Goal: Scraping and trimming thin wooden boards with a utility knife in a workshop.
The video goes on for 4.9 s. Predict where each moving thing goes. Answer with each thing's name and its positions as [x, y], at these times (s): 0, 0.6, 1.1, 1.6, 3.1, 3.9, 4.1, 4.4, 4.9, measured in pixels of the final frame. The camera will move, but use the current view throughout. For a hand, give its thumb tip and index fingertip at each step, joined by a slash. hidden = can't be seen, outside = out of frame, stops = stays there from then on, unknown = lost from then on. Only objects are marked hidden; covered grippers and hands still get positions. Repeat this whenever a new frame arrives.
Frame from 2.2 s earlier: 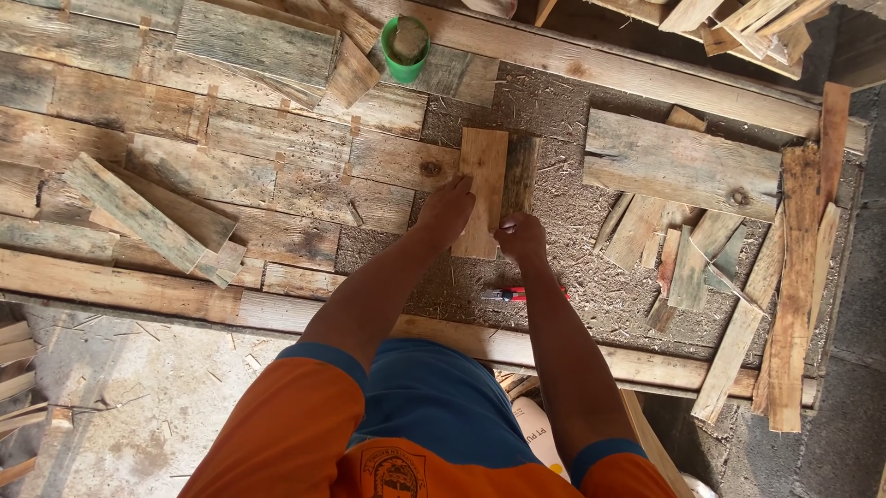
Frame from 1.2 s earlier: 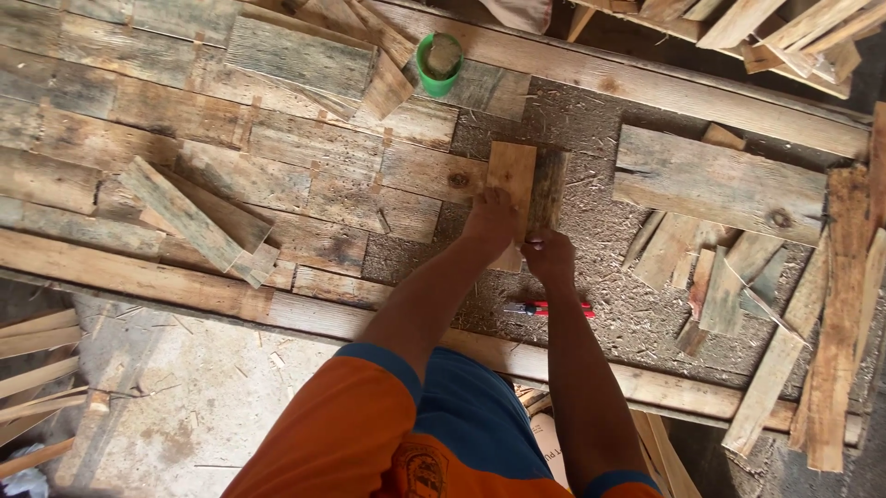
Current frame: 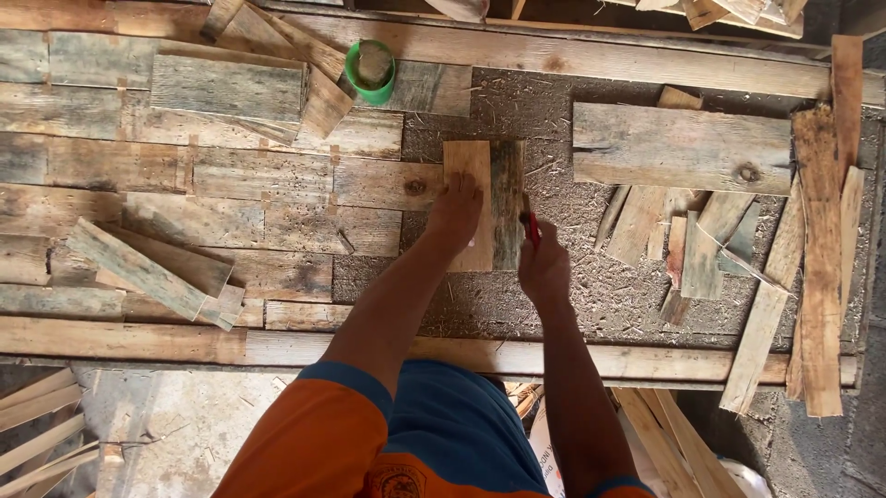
red utility knife: [530, 225] [495, 169] [495, 168] [495, 176] [500, 226] [500, 260] [502, 262] [503, 273] [503, 282]
right hand: [531, 240]/[535, 221] [493, 190]/[505, 164] [490, 192]/[505, 162] [496, 212]/[504, 178] [507, 260]/[505, 226] [508, 288]/[508, 260] [509, 293]/[509, 265] [512, 302]/[511, 272] [511, 313]/[508, 285]

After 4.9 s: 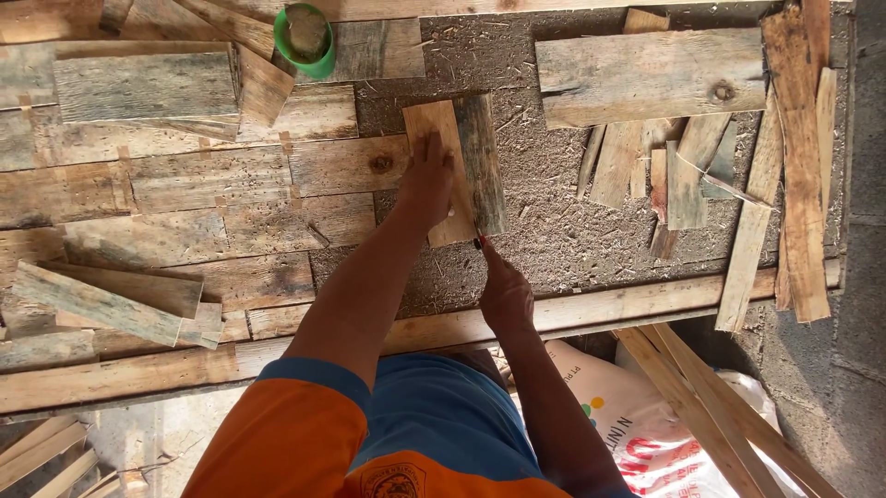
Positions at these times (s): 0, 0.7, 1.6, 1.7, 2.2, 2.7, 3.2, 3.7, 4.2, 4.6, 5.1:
red utility knife: [482, 242] [483, 252] [461, 121] [459, 120] [461, 118] [462, 135] [472, 199] [510, 257] [558, 219] stops
light tan rectangular board: [440, 173] [439, 173] [440, 168] [439, 167] [438, 164] [438, 164] [440, 162] [439, 160] [440, 147] [434, 150] [442, 154]
dark weathered narrow board: [480, 165] [480, 165] [480, 165] [480, 165] [480, 165] [480, 165] [480, 165] [480, 165] [480, 165] [477, 148] [485, 137]
left hand: [447, 212]/[447, 149] [448, 208]/[447, 148] [443, 205]/[445, 141] [441, 203]/[444, 138] [438, 199]/[444, 135] [440, 199]/[445, 135] [438, 197]/[446, 140] [440, 193]/[447, 137] [441, 200]/[414, 174] [438, 200]/[432, 195] [433, 202]/[440, 209]
right hand: [494, 272]/[487, 244] [498, 284]/[489, 252] [467, 147]/[468, 108] [468, 150]/[468, 110] [475, 154]/[472, 109] [475, 178]/[465, 131] [485, 238]/[474, 189] [515, 281]/[517, 266] [517, 221]/[521, 206] [486, 231]/[474, 192] [438, 232]/[461, 197]

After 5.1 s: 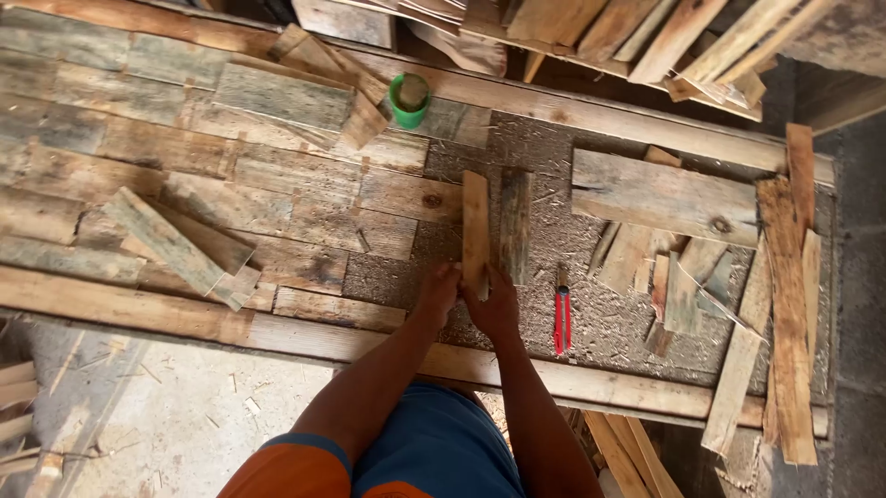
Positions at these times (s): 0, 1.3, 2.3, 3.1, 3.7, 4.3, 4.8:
light tan rectangular board: [475, 232] [460, 268] stops
dark weathered narrow board: [515, 227] [515, 227] [344, 237] [99, 155] [176, 261] [165, 224] [181, 236]
left hand: [459, 266]/[463, 274] [349, 191]/[348, 193] [351, 282]/[353, 268] [154, 188]/[151, 186] [221, 297]/[226, 296] [205, 278]/[184, 298] [203, 271]/[217, 271]
right hand: [462, 284]/[487, 262] [498, 291]/[524, 273] [373, 276]/[371, 268] [339, 282]/[345, 242] [340, 281]/[344, 236] [348, 263]/[354, 227] [529, 241]/[547, 230]

